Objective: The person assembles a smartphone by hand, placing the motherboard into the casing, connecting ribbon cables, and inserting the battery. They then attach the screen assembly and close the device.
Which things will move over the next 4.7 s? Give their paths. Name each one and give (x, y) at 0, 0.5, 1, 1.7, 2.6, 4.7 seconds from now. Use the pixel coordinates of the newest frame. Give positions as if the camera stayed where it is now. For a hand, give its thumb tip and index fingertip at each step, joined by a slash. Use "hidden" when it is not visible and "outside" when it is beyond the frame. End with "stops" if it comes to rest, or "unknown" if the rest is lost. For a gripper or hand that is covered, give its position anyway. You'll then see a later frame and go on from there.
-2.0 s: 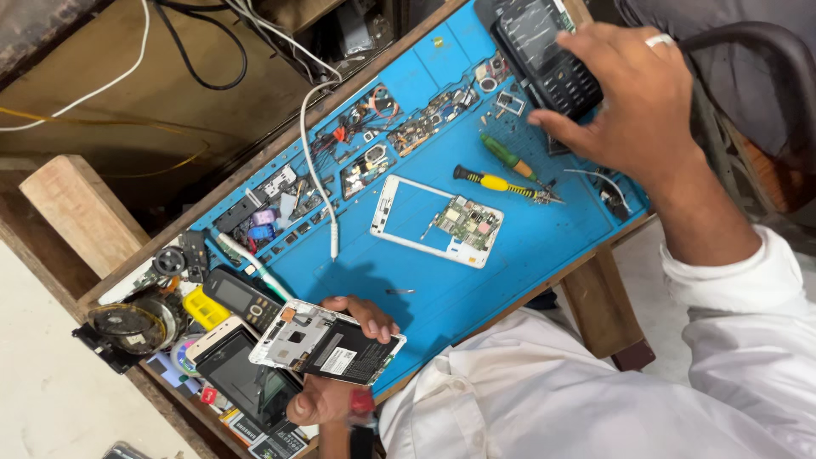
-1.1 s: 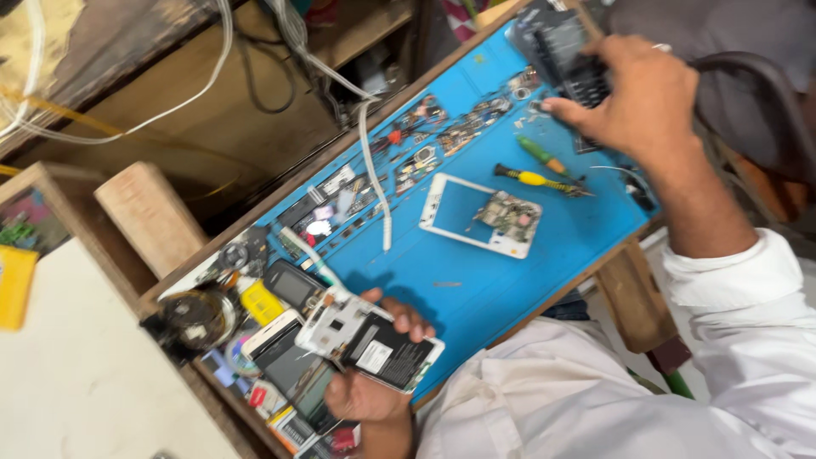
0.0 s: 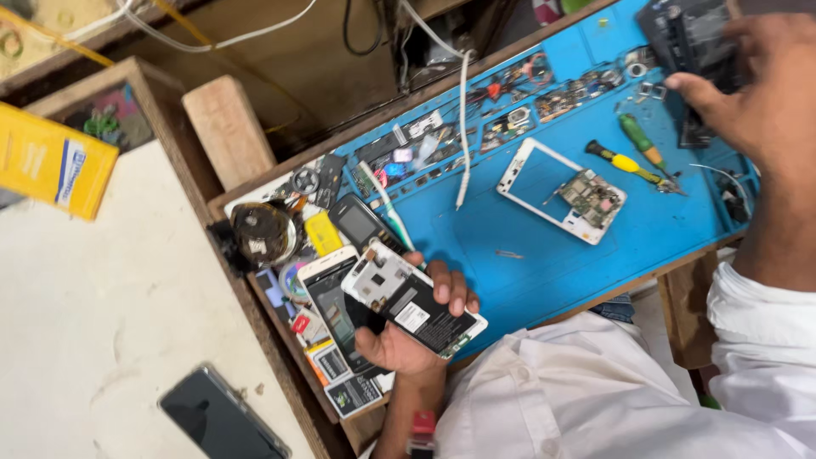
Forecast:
white smartphone chassis with screen assembly: (413, 300) (413, 301) (415, 298) (416, 281) (407, 283) (400, 281)
black and silver phone battery: (430, 316) (427, 316) (431, 313) (433, 296) (420, 296) (416, 297)
flat dark smartphone body: (673, 42) (664, 9) stops
left hand: (355, 331)/(418, 253) (364, 336)/(432, 259) (368, 329)/(434, 255) (366, 312)/(423, 235) (380, 246)/(408, 233) (397, 299)/(409, 213)
right hand: (675, 81)/(736, 36) (509, 140)/(460, 120) (556, 133)/(533, 124) (498, 134)/(505, 123) (503, 153)/(498, 121) unknown

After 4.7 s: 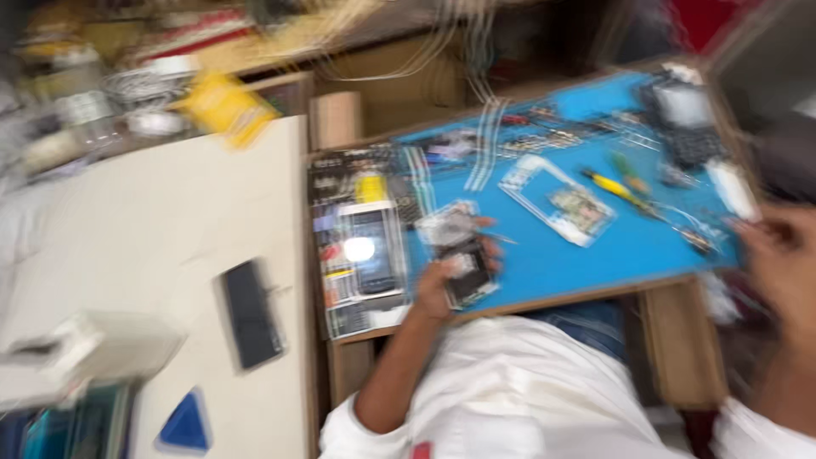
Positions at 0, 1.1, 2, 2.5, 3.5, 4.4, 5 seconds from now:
white smartphone chassis with screen assembly: (456, 255) (468, 246) (459, 237) (458, 236) (464, 222) (476, 229) (478, 228)
black and silver phone battery: (465, 272) (473, 261) (466, 251) (466, 250) (473, 237) (486, 245) (486, 246)
thin metal pry blade: hidden (566, 218) (532, 230) (512, 236) (503, 260) (523, 214) (524, 234)
left hand: (451, 258)/(476, 211) (472, 251)/(498, 208) (461, 236)/(486, 196) (433, 224)/(485, 195) (393, 215)/(488, 184) (409, 222)/(499, 193) (401, 221)/(506, 219)

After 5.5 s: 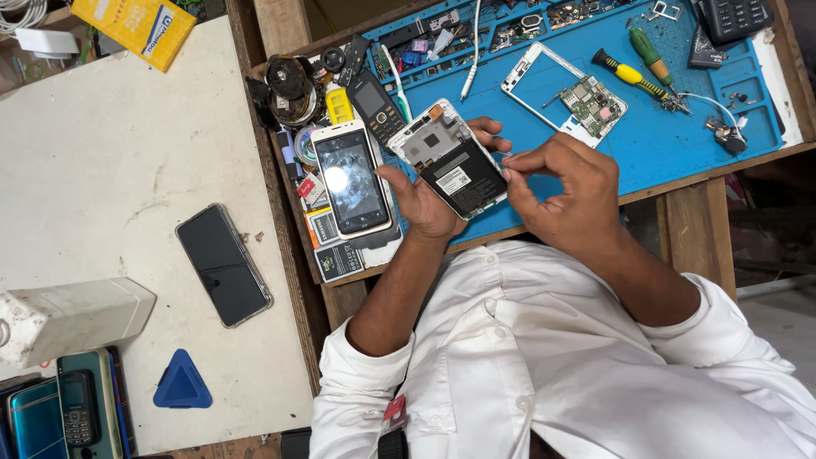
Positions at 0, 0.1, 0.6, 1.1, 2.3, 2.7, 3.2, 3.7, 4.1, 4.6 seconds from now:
white smartphone chassis with screen assembly: (449, 161) (447, 158) (448, 155) (443, 155) (429, 158) (423, 157) (413, 154) (428, 146) (445, 152) (444, 152)
black and silver phone battery: (463, 177) (462, 175) (454, 164) (450, 164) (436, 169) (432, 165) (425, 162) (447, 161) (463, 168) (461, 170)
left hand: (371, 171)/(468, 127) (373, 175)/(465, 125) (366, 150)/(462, 117) (364, 150)/(458, 117) (358, 153)/(447, 123) (355, 157)/(436, 120) (348, 157)/(423, 114) (424, 137)/(446, 106) (456, 142)/(457, 113) (449, 144)/(380, 104)
right hand: (512, 172)/(519, 166) (510, 170)/(517, 165) (520, 171)/(524, 170) (516, 177)/(514, 181) (534, 164)/(526, 158) (517, 169)/(509, 152) (498, 161)/(496, 154) (506, 163)/(511, 152) (530, 143)/(532, 134) (511, 168)/(499, 155)

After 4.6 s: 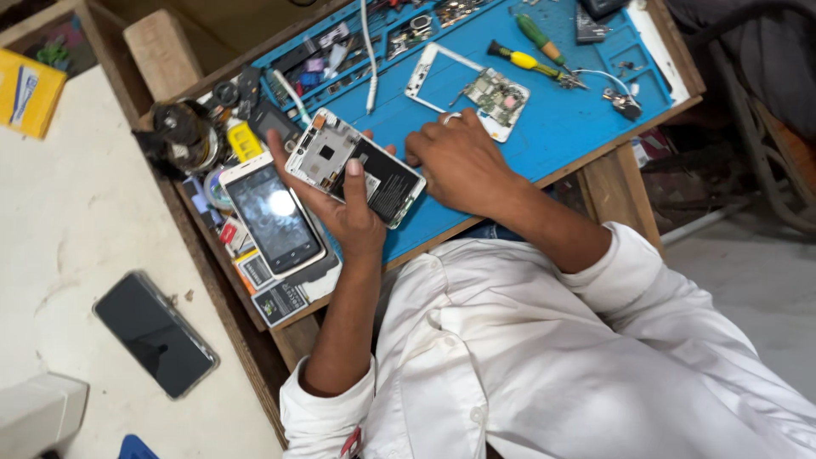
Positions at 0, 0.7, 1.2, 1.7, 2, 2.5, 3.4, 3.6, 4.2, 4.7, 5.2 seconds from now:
white smartphone chassis with screen assembly: (356, 170) (380, 185) (405, 191) (405, 191) (397, 196) (382, 161) (362, 188) (365, 190) (352, 184) stops
black and silver phone battery: (376, 185) (402, 203) (421, 213) (421, 213) (414, 215) (398, 174) (378, 197) (382, 197) (371, 192) stops
thin metal pry blade: hidden hidden hidden hidden hidden hidden (413, 157) (415, 157) (419, 152) (390, 217) (387, 222)
left hand: (357, 161)/(278, 135) (375, 163)/(368, 148) (415, 169)/(412, 164) (402, 171)/(399, 170) (389, 173)/(348, 140) (380, 185)/(282, 135) (307, 222)/(364, 124) (310, 217)/(365, 126) (292, 208)/(348, 126) (289, 213)/(321, 127) (298, 217)/(347, 126)
right hand: (432, 169)/(417, 159) (429, 159)/(427, 150) (422, 176)/(418, 165) (432, 185)/(430, 174) (434, 175)/(440, 163) (430, 154)/(434, 148) (412, 154)/(415, 150) (413, 153)/(415, 150) (413, 158)/(412, 143) (398, 219)/(391, 205) (398, 225)/(393, 214)

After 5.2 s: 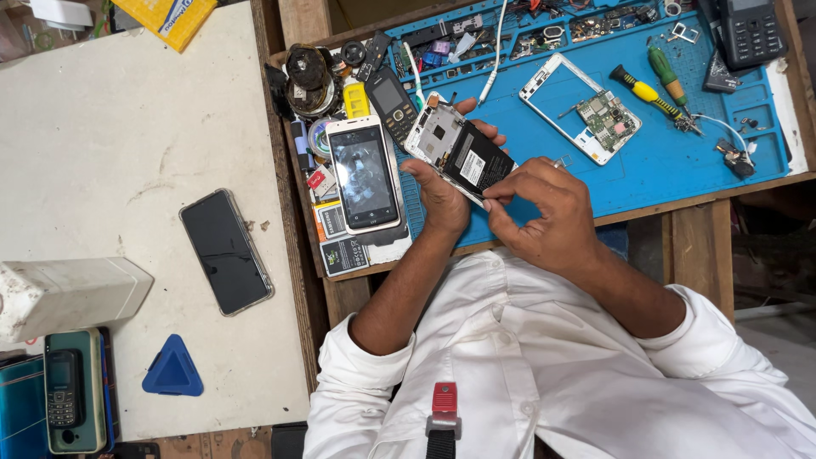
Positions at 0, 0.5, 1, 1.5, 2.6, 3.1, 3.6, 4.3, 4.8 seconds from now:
white smartphone chassis with screen assembly: (459, 150) (474, 165) (490, 183) (487, 184) (502, 178) (502, 182) (512, 171) (524, 171) (530, 175)
black and silver phone battery: (478, 164) (487, 182) (495, 203) (490, 206) (499, 201) (501, 201) (505, 199) (508, 202) hidden
thin metal pry blade: (482, 199) (497, 180) (518, 162) (508, 170) (514, 163) hidden hidden hidden hidden
left hand: (404, 169)/(464, 102) (416, 175)/(494, 113) (440, 194)/(517, 142) (439, 192)/(516, 144) (463, 169)/(527, 150) (473, 188)/(536, 171) (477, 187)/(538, 153) (488, 197)/(536, 152) (513, 215)/(534, 158)
right hand: (491, 205)/(491, 193) (507, 182)/(511, 173) (546, 165)/(530, 164) (526, 176)/(512, 178) (534, 167)/(525, 157) (526, 174)/(536, 164) (526, 186)/(521, 174) (538, 193)/(524, 175) (554, 201)/(533, 178)

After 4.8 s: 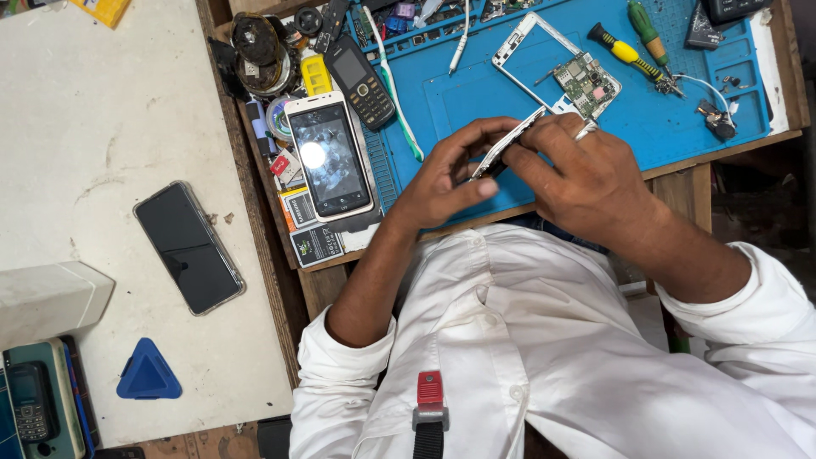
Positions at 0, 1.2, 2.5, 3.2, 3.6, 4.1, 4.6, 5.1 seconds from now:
white smartphone chassis with screen assembly: (506, 145) (496, 156) (447, 133) (389, 123) (455, 145) (491, 191) (499, 203) (504, 201)
black and silver phone battery: hidden (505, 179) (506, 182) (487, 164) (505, 124) stops
green smartphone motherboard: (584, 83) (584, 83) (584, 83) (584, 83) (584, 83) (608, 73) (653, 67) (551, 183)
thin metal pry blade: hidden hidden hidden hidden (605, 143) (608, 138) (611, 133) (614, 128)
left hand: (489, 191)/(511, 126) (480, 196)/(503, 125) (482, 142)/(468, 97) (414, 121)/(383, 74) (466, 147)/(443, 102) (495, 203)/(450, 136) (497, 208)/(479, 174) (492, 218)/(489, 190)
right hand: (533, 172)/(509, 149) (536, 179)/(514, 165) (553, 153)/(556, 147) (517, 196)/(516, 193) (611, 142)/(613, 137) (583, 128)/(615, 80) (616, 105)/(628, 90) (532, 211)/(532, 200)

